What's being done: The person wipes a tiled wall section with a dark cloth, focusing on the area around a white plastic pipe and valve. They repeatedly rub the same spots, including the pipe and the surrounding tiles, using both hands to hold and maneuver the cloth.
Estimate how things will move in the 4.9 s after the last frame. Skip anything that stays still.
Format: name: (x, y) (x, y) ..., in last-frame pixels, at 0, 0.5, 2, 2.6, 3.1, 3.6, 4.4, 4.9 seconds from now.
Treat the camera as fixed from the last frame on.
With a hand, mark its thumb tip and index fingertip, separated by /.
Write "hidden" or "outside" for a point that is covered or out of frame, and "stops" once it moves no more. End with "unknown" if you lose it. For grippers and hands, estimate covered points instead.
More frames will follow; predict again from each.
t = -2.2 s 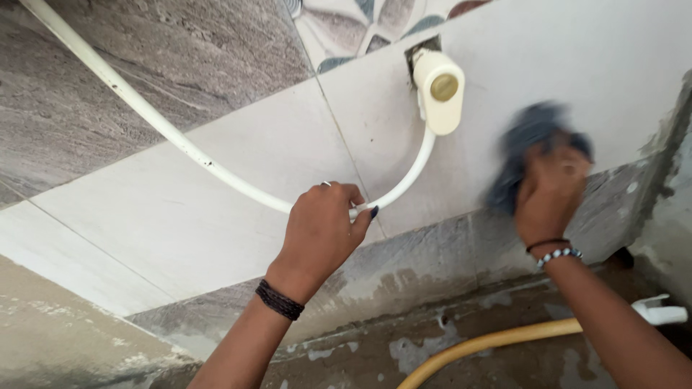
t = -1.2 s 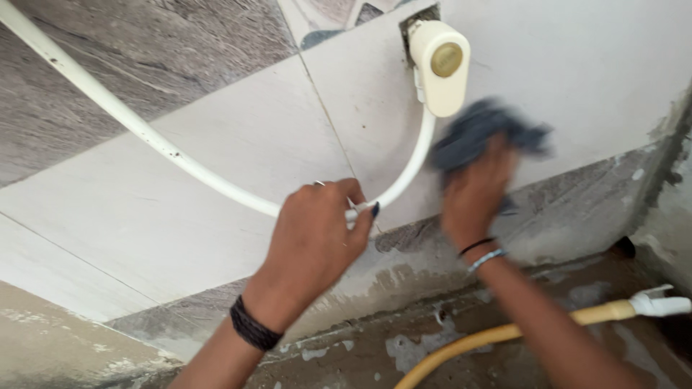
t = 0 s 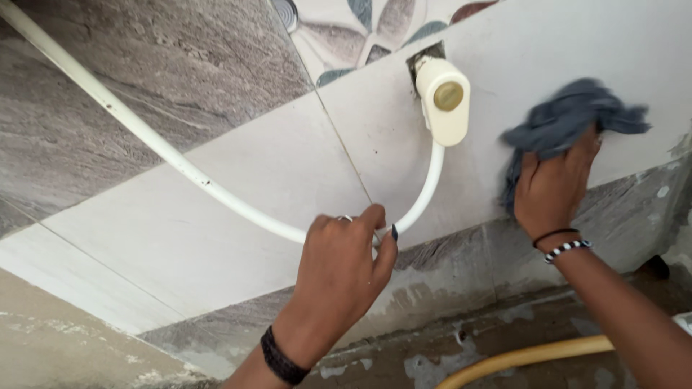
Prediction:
dark blue-grey cloth: (562, 121) (347, 277) (514, 224) (508, 226) (543, 104) outside (459, 64) (425, 75)
left hand: (388, 235)/(382, 234) (374, 212)/(373, 204) (378, 212)/(375, 211) (381, 211)/(377, 211) (376, 212)/(374, 209) (368, 126)/(366, 129) (417, 87)/(417, 93) (385, 118)/(387, 88)
right hand: (519, 154)/(533, 132) (373, 282)/(356, 277) (532, 242)/(503, 234) (463, 242)/(478, 228) (504, 143)/(508, 122) outside (476, 93)/(488, 79) (429, 122)/(453, 111)

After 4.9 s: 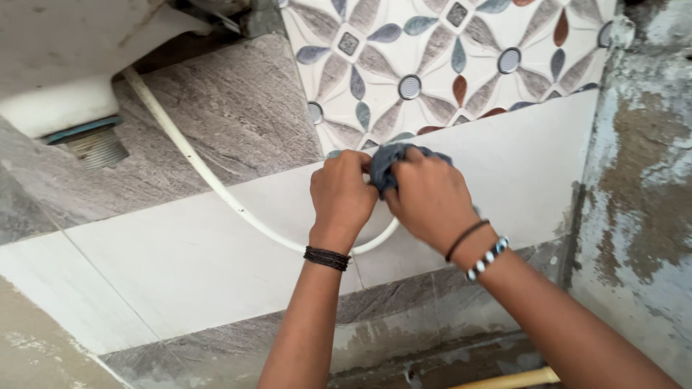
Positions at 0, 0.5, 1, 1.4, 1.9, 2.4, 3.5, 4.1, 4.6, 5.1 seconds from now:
dark blue-grey cloth: (391, 164) (394, 160) (401, 150) (419, 197) (428, 202) (422, 204) (409, 234) (422, 225) (424, 220) (418, 217)
left hand: (367, 183)/(370, 167) (373, 176)/(381, 151) (385, 161)/(392, 142) (382, 174)/(389, 160) (388, 170)/(404, 150) (373, 195)/(375, 181) (347, 257)/(344, 249) (356, 259)/(351, 248) (358, 248)/(356, 244) (355, 247)/(355, 245)
right hand: (392, 190)/(405, 185) (393, 170)/(406, 170) (400, 151)/(407, 155) (413, 178)/(419, 178) (429, 183)/(431, 194) (430, 175)/(435, 189) (432, 260)/(432, 253) (427, 250)/(421, 242) (435, 247)/(430, 238) (436, 243)/(429, 235)

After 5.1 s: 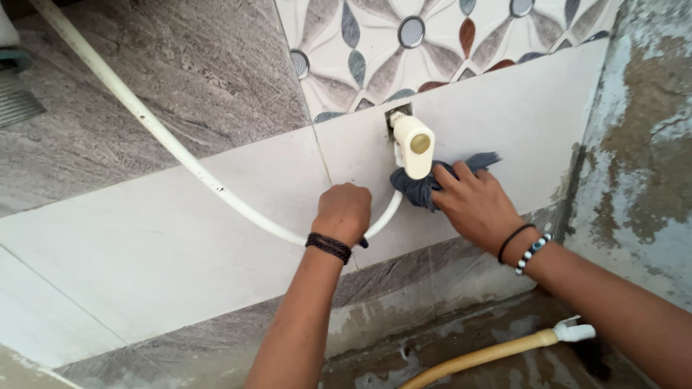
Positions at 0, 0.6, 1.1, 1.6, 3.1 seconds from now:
dark blue-grey cloth: (427, 184) (404, 219) (404, 205) (433, 182) (373, 291)
left hand: (356, 222)/(356, 220) (370, 212)/(373, 214) (369, 210)/(374, 214) (361, 218)/(365, 218) (357, 214)/(360, 213)
right hand: (450, 212)/(441, 203) (421, 244)/(417, 239) (428, 229)/(427, 226) (458, 199)/(455, 199) (372, 258)/(364, 260)

